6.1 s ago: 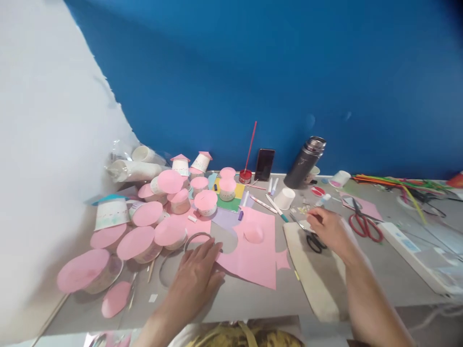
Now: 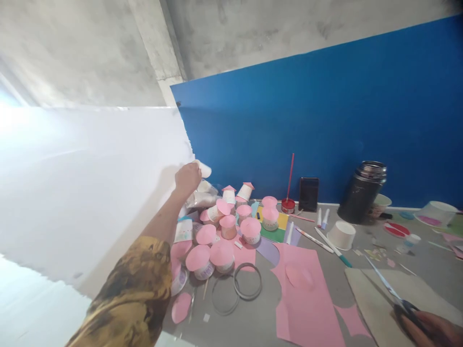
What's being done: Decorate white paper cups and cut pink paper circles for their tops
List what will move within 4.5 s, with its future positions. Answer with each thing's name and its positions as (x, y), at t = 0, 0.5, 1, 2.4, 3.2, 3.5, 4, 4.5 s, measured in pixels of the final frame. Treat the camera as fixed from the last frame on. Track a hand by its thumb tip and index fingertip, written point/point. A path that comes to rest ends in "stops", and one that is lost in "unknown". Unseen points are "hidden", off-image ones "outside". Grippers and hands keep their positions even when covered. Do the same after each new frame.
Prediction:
black-handled scissors: hidden (414, 320) (396, 315) (408, 324) stops
white paper cup: (203, 170) (296, 257) (273, 293) (287, 262) (280, 275) (282, 289) (272, 256) (281, 247)
white marker with pink tip: (315, 241) (315, 241) (315, 241) (315, 241) (315, 241) (313, 237) (324, 238) (334, 232)
left hand: (204, 172)/(205, 172) (279, 251)/(278, 255) (269, 278)/(265, 280) (288, 262)/(289, 255) (278, 279)/(273, 259) (276, 290)/(277, 266) (263, 245)/(270, 241) (278, 247)/(281, 232)

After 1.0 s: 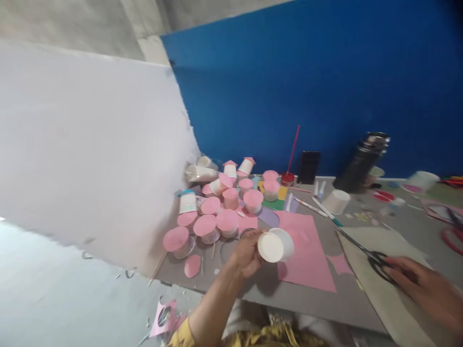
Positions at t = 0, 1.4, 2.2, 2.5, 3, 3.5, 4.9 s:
black-handled scissors: (370, 255) (381, 261) stops
white paper cup: (276, 246) (287, 222) (282, 231) (283, 242) (274, 217) (281, 211) (282, 216)
white marker with pink tip: (310, 207) (310, 207) (310, 207) (306, 204) (321, 200) (330, 195) (322, 227)
left hand: (272, 235)/(267, 237) (289, 221)/(288, 217) (282, 234)/(274, 220) (279, 242)/(278, 226) (265, 208)/(271, 206) (279, 211)/(280, 198) (279, 209)/(283, 209)
right hand: (391, 266)/(385, 266) (336, 253)/(331, 239) (326, 213)/(326, 215) (307, 207)/(310, 203) (322, 198)/(306, 189) (333, 193)/(322, 195) (310, 226)/(305, 225)

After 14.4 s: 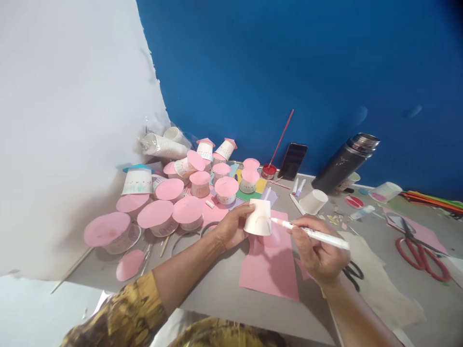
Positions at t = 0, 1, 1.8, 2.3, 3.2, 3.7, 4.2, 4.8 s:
white marker with pink tip: (310, 232) (307, 235) (298, 238) (301, 232) stops
right hand: (294, 228)/(291, 229) (291, 229)/(288, 231) (284, 233)/(279, 236) (287, 229)/(283, 232) stops

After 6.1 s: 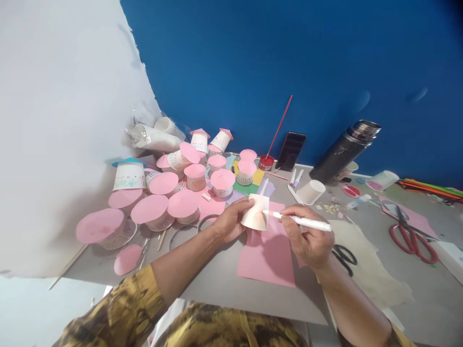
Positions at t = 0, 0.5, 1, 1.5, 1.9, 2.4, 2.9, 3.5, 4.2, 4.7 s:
white marker with pink tip: (298, 220) (298, 223) (295, 226) (300, 223) (296, 223) (298, 224) (295, 225) (289, 224) (290, 198) (281, 198)
left hand: (256, 201)/(257, 203) (256, 201)/(257, 204) (259, 203)/(259, 205) (251, 199)/(257, 201) (251, 199)/(257, 201) (253, 200)/(257, 202) (256, 201)/(257, 203) (257, 200)/(256, 203) (250, 195)/(260, 201) (246, 193)/(255, 195)
right hand: (284, 216)/(281, 219) (286, 218)/(283, 223) (283, 220)/(280, 227) (287, 218)/(284, 224) (285, 220)/(283, 227) (284, 220)/(280, 226) (281, 221)/(277, 226) (279, 220)/(276, 226) (287, 200)/(281, 191) (286, 213)/(275, 198)

